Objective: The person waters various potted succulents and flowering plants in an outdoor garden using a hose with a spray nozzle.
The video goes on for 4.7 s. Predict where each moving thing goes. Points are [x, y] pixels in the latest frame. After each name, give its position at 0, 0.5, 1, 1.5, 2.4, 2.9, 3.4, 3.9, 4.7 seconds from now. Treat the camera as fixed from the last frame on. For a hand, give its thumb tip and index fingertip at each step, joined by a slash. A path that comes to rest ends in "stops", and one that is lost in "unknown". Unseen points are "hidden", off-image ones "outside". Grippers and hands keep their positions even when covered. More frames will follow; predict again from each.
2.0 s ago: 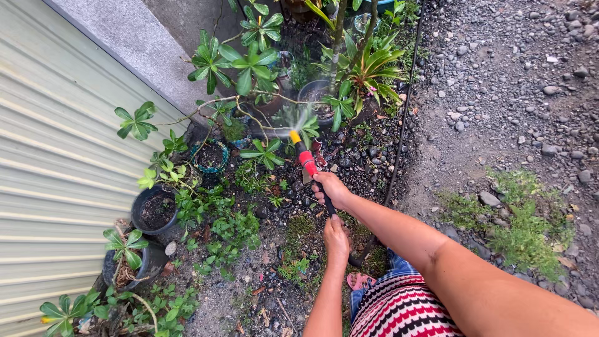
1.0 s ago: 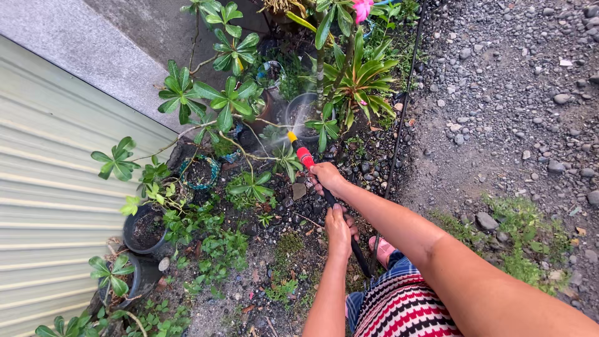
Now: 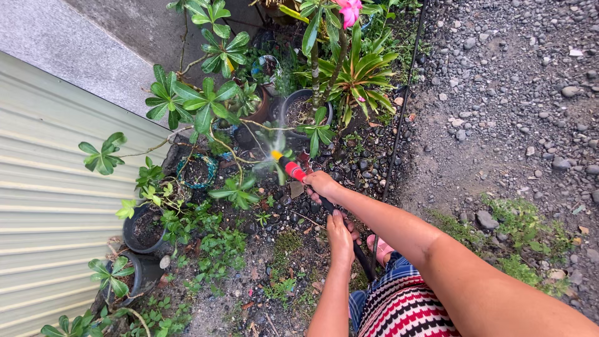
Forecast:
black garden hose with red and yellow spray nozzle: [295, 171] [320, 172] [321, 186] [319, 170] [261, 212] [247, 215] [221, 239] [201, 260] [200, 280]
left hand: [335, 210]/[345, 217] [355, 216]/[363, 223] [362, 224]/[370, 231] [352, 221]/[361, 227] [308, 250]/[318, 251] [288, 260]/[299, 260] [263, 287]/[273, 286] [240, 310]/[252, 310] [238, 325]/[250, 326]
right hand: [304, 180]/[305, 186] [327, 182]/[328, 188] [332, 193]/[332, 200] [327, 184]/[326, 188] [273, 221]/[275, 225] [258, 228]/[258, 230] [233, 253]/[233, 255] [213, 275]/[213, 277] [212, 289]/[212, 294]

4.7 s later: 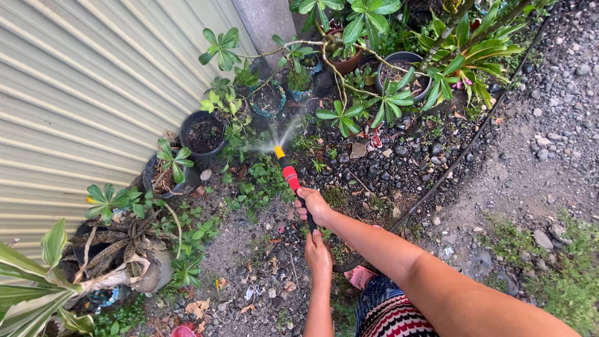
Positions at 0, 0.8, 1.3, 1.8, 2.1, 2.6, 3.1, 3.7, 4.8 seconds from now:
black garden hose with red and yellow spray nozzle: [291, 178] [293, 188] [304, 184] [308, 170] [312, 166] [298, 178] [302, 171] [332, 147] [362, 131]
left hand: [315, 231]/[324, 237] [324, 237]/[332, 242] [327, 236]/[338, 241] [335, 225]/[343, 232] [339, 223]/[347, 229] [333, 230]/[342, 234] [334, 224]/[342, 231] [354, 208]/[362, 215] [366, 197]/[377, 207]
right hand: [298, 190]/[297, 194] [302, 199]/[301, 204] [310, 197]/[309, 202] [317, 184]/[315, 188] [321, 181]/[316, 184] [309, 190]/[305, 195] [312, 183]/[309, 187] [340, 164]/[338, 166] [364, 151]/[360, 149]

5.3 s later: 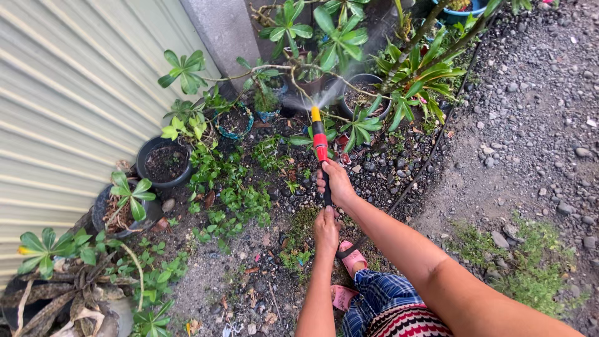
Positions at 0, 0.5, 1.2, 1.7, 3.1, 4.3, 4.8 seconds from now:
black garden hose with red and yellow spray nozzle: [320, 146] [321, 138] [334, 135] [326, 142] [316, 149] [310, 162] [325, 154]
left hand: [327, 208]/[337, 218] [316, 199]/[325, 210] [328, 196]/[336, 207] [319, 201]/[327, 212] [327, 212]/[338, 220] [323, 222]/[334, 230] [333, 217]/[342, 226]
right hand: [324, 163]/[321, 162] [319, 156]/[316, 151] [331, 154]/[328, 152] [324, 158]/[321, 157] [320, 168]/[314, 164] [314, 180]/[310, 177] [327, 168]/[325, 170]

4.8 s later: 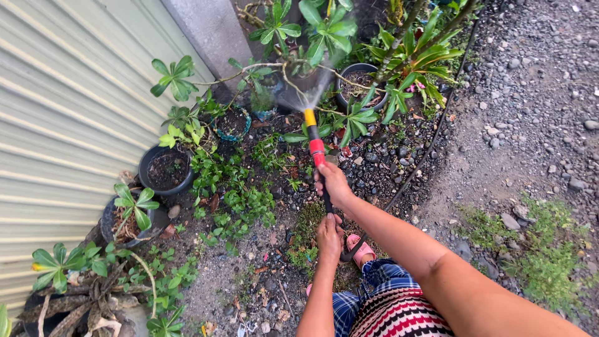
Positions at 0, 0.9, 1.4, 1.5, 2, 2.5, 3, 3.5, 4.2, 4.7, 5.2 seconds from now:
black garden hose with red and yellow spray nozzle: [317, 152] [321, 152] [303, 153] [304, 152] [328, 148] [302, 153] [342, 151] [297, 155] [346, 149] [275, 174] [246, 202]
left hand: [329, 214]/[339, 223] [330, 211]/[338, 221] [320, 212]/[331, 220] [320, 212]/[332, 221] [338, 208]/[348, 218] [320, 212]/[331, 220] [349, 211]/[357, 221] [318, 214]/[329, 221] [349, 209]/[357, 221] [300, 232]/[312, 240] [276, 259]/[288, 265]
right hand: [320, 165]/[318, 167] [323, 164]/[321, 167] [307, 166]/[304, 167] [308, 165]/[306, 168] [329, 161]/[327, 163] [307, 166]/[304, 167] [342, 163]/[341, 167] [302, 169]/[298, 168] [346, 162]/[344, 165] [281, 187]/[279, 189] [253, 214]/[251, 217]

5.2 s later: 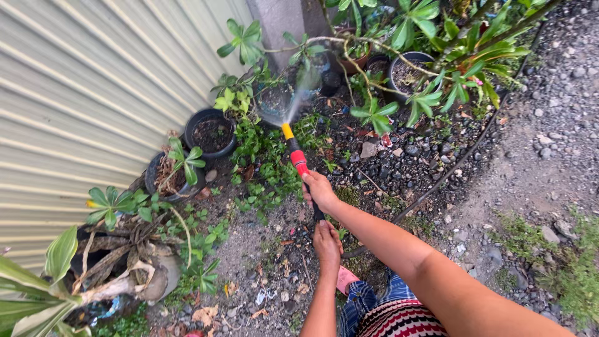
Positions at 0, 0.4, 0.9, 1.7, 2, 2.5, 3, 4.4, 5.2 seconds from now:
black garden hose with red and yellow spray nozzle: [299, 162] [265, 187] [316, 156] [270, 193] [297, 177] [293, 181] [294, 179] [269, 204] [266, 210]
left hand: [320, 221]/[331, 229] [300, 241]/[313, 245] [334, 218]/[345, 226] [307, 248]/[320, 252] [323, 238]/[335, 244] [323, 238]/[335, 243] [323, 235]/[335, 241] [313, 250]/[327, 252] [313, 255]/[326, 256]
right hand: [304, 175]/[301, 178] [273, 200]/[270, 201] [319, 170]/[318, 174] [279, 206]/[277, 207] [303, 191]/[300, 191] [299, 193]/[298, 196] [301, 192]/[300, 195] [280, 213]/[279, 215] [276, 220]/[276, 223]

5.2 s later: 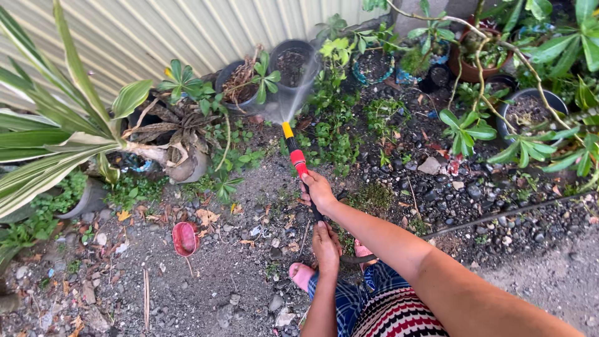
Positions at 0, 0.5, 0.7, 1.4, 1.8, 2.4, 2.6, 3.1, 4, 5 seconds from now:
black garden hose with red and yellow spray nozzle: [299, 162] [272, 177] [261, 186] [195, 206] [222, 204] [291, 148] [300, 139] [347, 110] [289, 101] [271, 166]
left hand: [319, 222]/[330, 230] [300, 234]/[313, 239] [290, 242]/[302, 247] [224, 259]/[236, 263] [243, 244]/[255, 249] [276, 208]/[285, 220] [273, 191]/[284, 207] [316, 175]/[322, 190] [239, 161]/[238, 172] [282, 235]/[289, 242]
right hand: [303, 175]/[302, 178] [279, 189]/[277, 192] [266, 198]/[265, 200] [203, 219]/[201, 215] [244, 224]/[248, 212] [351, 277]/[350, 257] [375, 269]/[380, 258] [367, 300]/[382, 305] [271, 299]/[279, 297] [284, 196]/[274, 198]

